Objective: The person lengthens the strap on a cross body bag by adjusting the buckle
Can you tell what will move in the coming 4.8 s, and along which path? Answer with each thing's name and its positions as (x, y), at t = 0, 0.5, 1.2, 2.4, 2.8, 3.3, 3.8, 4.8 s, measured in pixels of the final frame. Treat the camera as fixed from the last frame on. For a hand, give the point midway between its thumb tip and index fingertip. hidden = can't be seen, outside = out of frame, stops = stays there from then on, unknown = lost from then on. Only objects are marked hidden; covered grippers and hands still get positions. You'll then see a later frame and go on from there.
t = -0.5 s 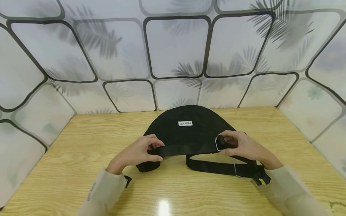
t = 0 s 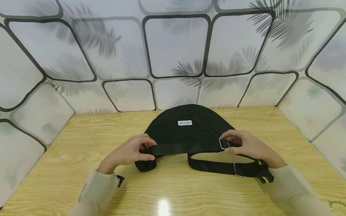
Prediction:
left hand: (156, 152) (154, 152) (164, 148) (213, 148) (212, 149) (213, 143) (216, 147) (214, 144)
right hand: (221, 145) (222, 147) (221, 144) (215, 144) (219, 142) (219, 142) (215, 140) (218, 143)

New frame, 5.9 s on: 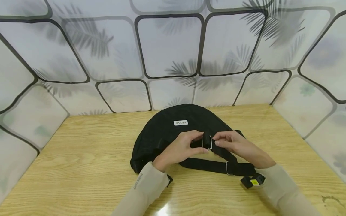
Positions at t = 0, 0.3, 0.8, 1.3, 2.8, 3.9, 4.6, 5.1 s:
left hand: (210, 145) (209, 145) (209, 149) (204, 147) (191, 146) (178, 147) (157, 153) (161, 157)
right hand: (213, 144) (215, 143) (210, 141) (208, 140) (218, 143) (230, 147) (232, 152) (232, 155)

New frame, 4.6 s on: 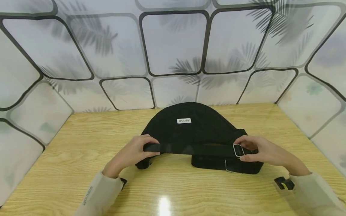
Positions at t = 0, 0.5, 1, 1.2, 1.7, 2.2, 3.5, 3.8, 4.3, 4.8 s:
left hand: (160, 150) (164, 154) (183, 152) (192, 152) (204, 156) (203, 157) (192, 165) (188, 164) (178, 174) (161, 178)
right hand: (236, 151) (235, 154) (251, 151) (254, 156) (253, 159) (252, 162) (268, 152) (265, 151) (270, 148) (274, 142)

